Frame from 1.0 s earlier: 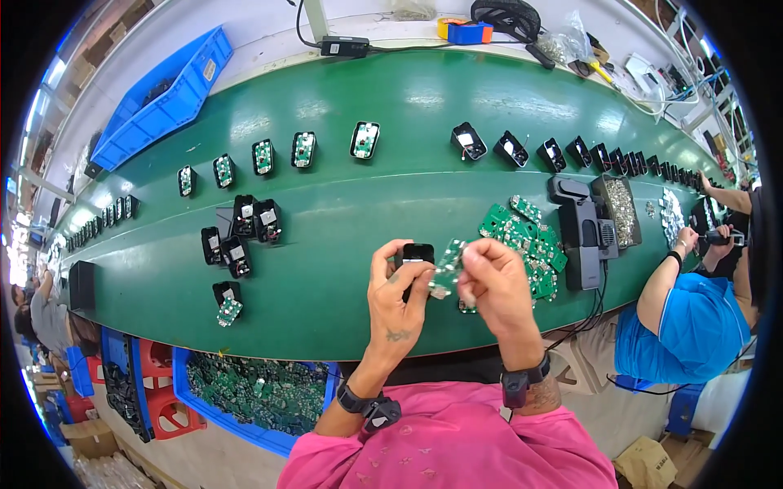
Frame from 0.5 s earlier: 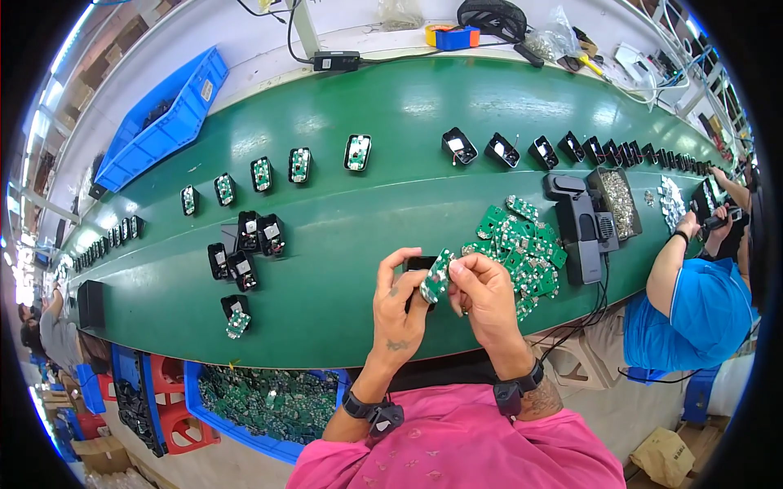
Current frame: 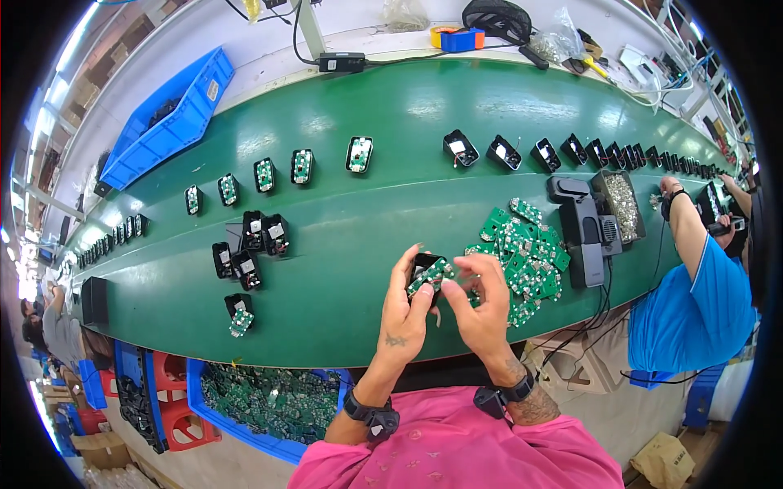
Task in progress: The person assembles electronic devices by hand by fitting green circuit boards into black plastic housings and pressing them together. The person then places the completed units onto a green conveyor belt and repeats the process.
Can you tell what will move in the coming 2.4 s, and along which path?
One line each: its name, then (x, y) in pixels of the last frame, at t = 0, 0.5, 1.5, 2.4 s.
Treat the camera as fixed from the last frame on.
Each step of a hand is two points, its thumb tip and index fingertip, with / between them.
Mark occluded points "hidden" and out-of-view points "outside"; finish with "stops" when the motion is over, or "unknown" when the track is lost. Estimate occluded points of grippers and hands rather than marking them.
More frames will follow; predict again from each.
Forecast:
black plastic housing: (426, 270) (434, 277) (439, 289) (429, 287)
green circuit board: (431, 276) (438, 283) (439, 304) (431, 299)
left hand: (428, 286)/(414, 247) (437, 291)/(420, 252) (429, 314)/(426, 258) (425, 309)/(407, 257)
right hand: (448, 283)/(454, 274) (447, 292)/(445, 284) (456, 316)/(460, 316) (447, 312)/(454, 317)

